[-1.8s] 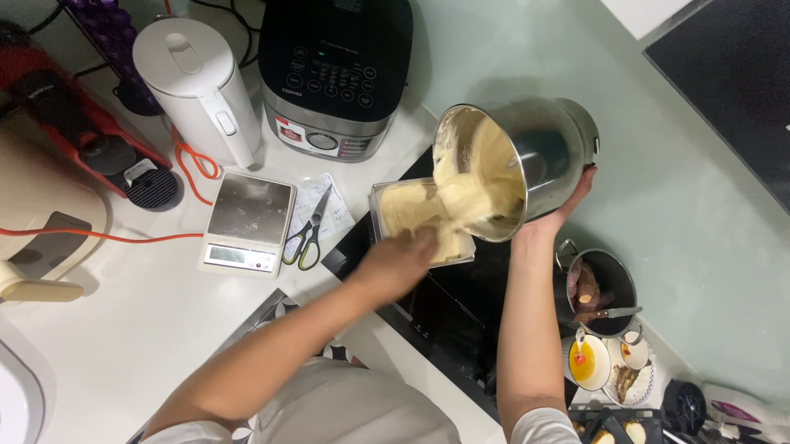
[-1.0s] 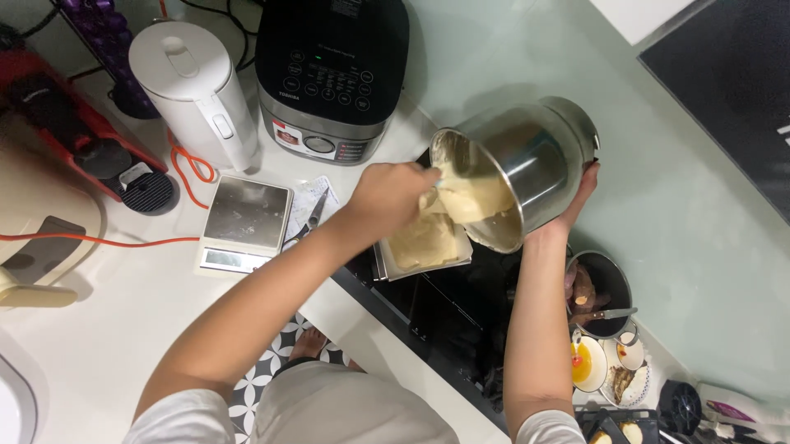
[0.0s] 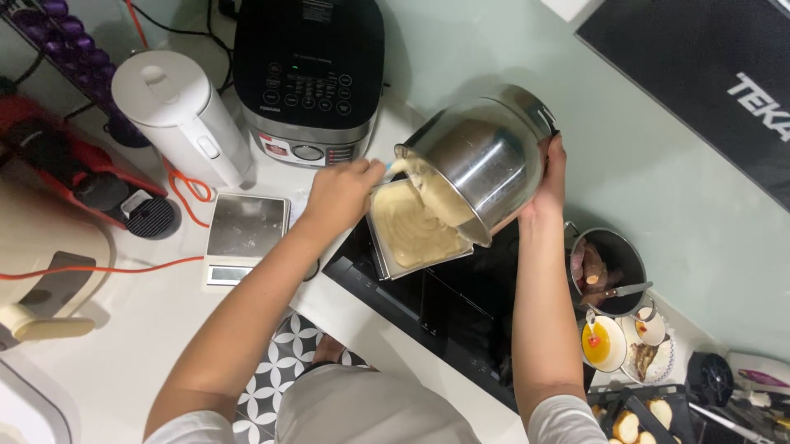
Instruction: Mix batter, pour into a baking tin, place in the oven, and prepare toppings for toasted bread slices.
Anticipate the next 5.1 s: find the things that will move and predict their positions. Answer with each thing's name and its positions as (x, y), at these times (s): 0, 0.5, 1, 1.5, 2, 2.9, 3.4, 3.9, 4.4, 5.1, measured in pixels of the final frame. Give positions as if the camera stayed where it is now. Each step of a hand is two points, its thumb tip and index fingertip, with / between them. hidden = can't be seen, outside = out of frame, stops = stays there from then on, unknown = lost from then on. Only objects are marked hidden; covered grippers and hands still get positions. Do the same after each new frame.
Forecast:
stainless steel mixing bowl: (478, 163) (489, 161) (467, 161) (484, 152) (505, 144) (491, 157) (496, 168) (514, 176) (501, 167) (507, 171)
blue spatula: (395, 169) (407, 209) (385, 200) (442, 161) (431, 194) (443, 188) (469, 191) (490, 191) (485, 185) (475, 168)
left hand: (372, 188)/(379, 170) (373, 216)/(369, 219) (366, 202)/(371, 200) (408, 193)/(411, 181) (390, 243)/(398, 221) (397, 212)/(413, 199) (425, 200)/(445, 185) (485, 149)/(478, 162) (468, 182)/(465, 178) (452, 169)/(461, 151)
right hand: (563, 137)/(532, 127) (571, 142)/(545, 127) (545, 135)/(519, 126) (558, 149)/(529, 124) (581, 151)/(550, 126) (573, 141)/(544, 122) (573, 147)/(540, 126) (570, 142)/(530, 121) (575, 143)/(536, 120) (566, 134)/(533, 118)

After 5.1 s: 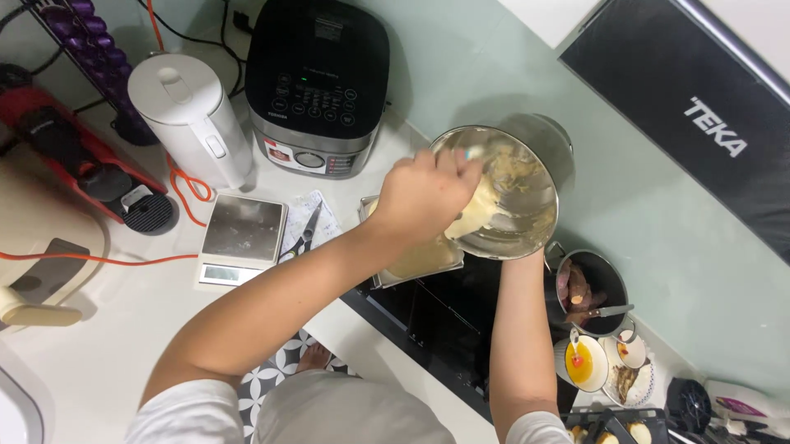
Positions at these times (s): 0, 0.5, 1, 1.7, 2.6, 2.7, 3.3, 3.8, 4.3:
stainless steel mixing bowl: (502, 186) (498, 186) (494, 180) (497, 175) (476, 174) (473, 174) (468, 167) (484, 169) (468, 163)
blue spatula: (472, 179) (464, 198) (451, 205) (448, 225) (430, 197) (438, 203) (399, 185) (399, 218) (400, 216)
left hand: (449, 178)/(458, 161) (442, 199)/(450, 191) (426, 239)/(439, 205) (403, 277)/(422, 250) (406, 206)/(403, 197) (414, 206)/(412, 190) (375, 193)/(381, 182) (367, 222)/(374, 222) (358, 224)/(363, 222)
right hand: (561, 153)/(530, 136) (569, 159)/(530, 136) (579, 168)/(542, 138) (581, 168)/(547, 143) (559, 149)/(539, 147) (555, 145)/(538, 156) (553, 145)/(546, 161) (567, 154)/(544, 141) (540, 151)/(525, 146)

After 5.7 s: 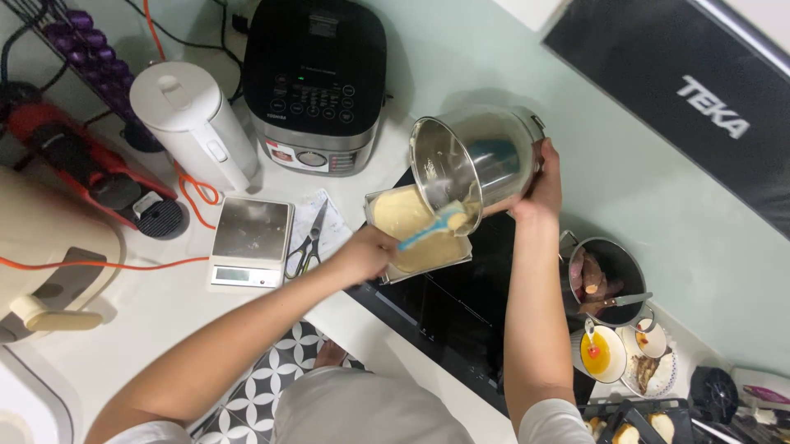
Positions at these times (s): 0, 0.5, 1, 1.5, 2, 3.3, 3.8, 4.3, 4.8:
stainless steel mixing bowl: (475, 166) (467, 172) (487, 158) (493, 160) (484, 155) (495, 178) (508, 161) (518, 150) (504, 157)
blue spatula: (422, 232) (411, 193) (433, 201) (423, 162) (414, 215) (465, 211) (436, 206) (408, 216) (417, 212)
left hand: (384, 250)/(390, 251) (381, 228)/(382, 219) (387, 241)/(397, 210) (366, 209)/(376, 174) (376, 226)/(380, 231) (446, 242)/(454, 238) (389, 245)/(401, 214) (353, 257)/(363, 231) (385, 231)/(385, 241)
right hand: (551, 141)/(536, 138) (545, 145)/(521, 138) (567, 149)/(539, 128) (576, 137)/(544, 127) (568, 135)/(546, 124) (571, 178)/(540, 148) (589, 170)/(557, 133) (598, 174)/(573, 139) (584, 175)/(556, 140)

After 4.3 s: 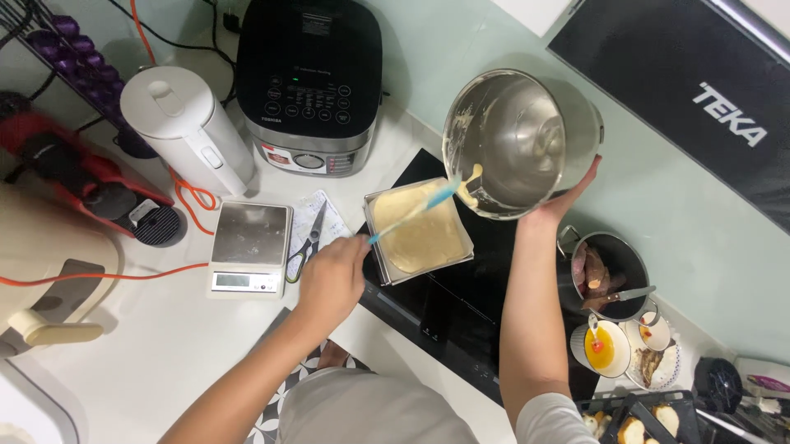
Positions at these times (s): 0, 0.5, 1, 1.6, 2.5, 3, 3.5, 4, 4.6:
stainless steel mixing bowl: (520, 143) (506, 150) (487, 157) (508, 133) (523, 188) (523, 182) (503, 190) (505, 166) (512, 168)
blue spatula: (411, 215) (419, 210) (415, 156) (405, 223) (416, 223) (423, 224) (419, 214) (430, 208) (411, 216)
left hand: (357, 258)/(367, 231) (388, 230)/(389, 240) (381, 183)/(379, 176) (370, 231)/(365, 234) (396, 228)/(395, 229) (392, 235)/(391, 236) (378, 233)/(383, 226) (392, 231)/(390, 224) (372, 241)/(374, 239)
right hand: (602, 164)/(574, 129) (588, 165)/(558, 131) (577, 137)/(546, 128) (587, 136)/(565, 118) (586, 225)/(570, 196) (591, 215)/(576, 184) (582, 196)/(557, 170) (573, 188)/(556, 161) (583, 189)/(562, 158)

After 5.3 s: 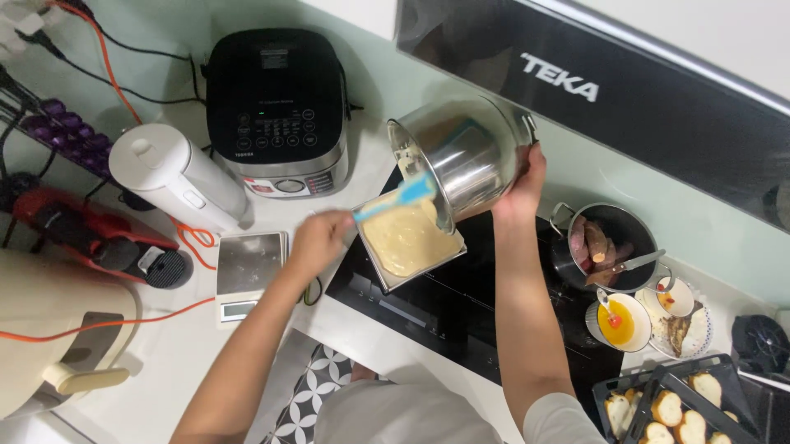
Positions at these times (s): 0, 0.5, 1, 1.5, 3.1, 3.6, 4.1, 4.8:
stainless steel mixing bowl: (460, 162) (484, 152) (479, 183) (712, 407) outside outside outside outside
blue spatula: (385, 205) (384, 237) (440, 217) (651, 415) outside outside outside outside
black cloth: hidden hidden hidden hidden (559, 427) outside outside outside
left hand: (349, 221)/(352, 216) (343, 271)/(352, 250) (428, 250)/(413, 195) (580, 302)/(582, 295) unknown
right hand: (542, 146)/(517, 133) (561, 152)/(547, 135) (541, 207)/(513, 185) outside/(736, 414) outside outside outside outside

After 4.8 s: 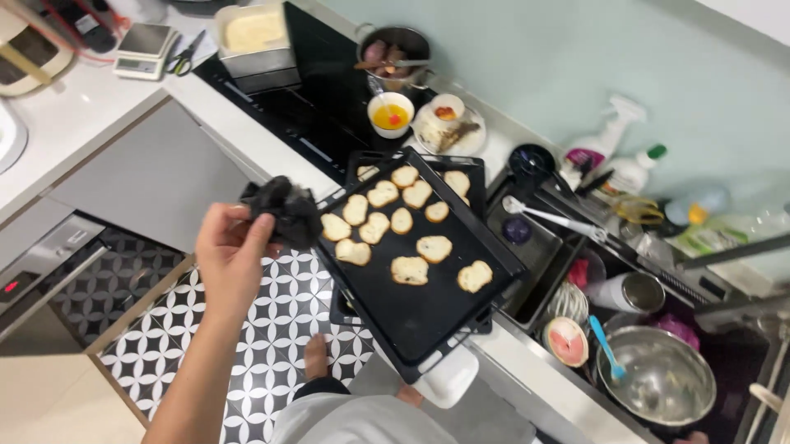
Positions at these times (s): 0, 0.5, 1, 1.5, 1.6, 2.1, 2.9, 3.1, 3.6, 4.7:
square metal baking tin: (257, 44) (257, 44) (257, 44) (257, 44) (199, 83) (191, 79) (138, 114) (139, 113) (127, 108) outside
black cloth: (281, 212) (282, 222) (237, 195) (219, 93) (219, 93) (219, 93) (219, 93) (219, 93) (219, 93) hidden
left hand: (268, 217)/(255, 216) (229, 219)/(231, 174) (171, 180)/(180, 154) (118, 67)/(131, 82) (114, 58)/(134, 72) (84, 26)/(98, 44) (33, 83)/(63, 102) (37, 74)/(59, 94) (36, 85)/(54, 106) outside
right hand: (703, 409)/(673, 417) (291, 183)/(260, 173) (226, 146)/(220, 160) (186, 18)/(202, 36) (194, 16)/(203, 41) outside/(171, 18) (123, 49)/(140, 69) (115, 49)/(130, 63) (115, 43)/(134, 59) outside

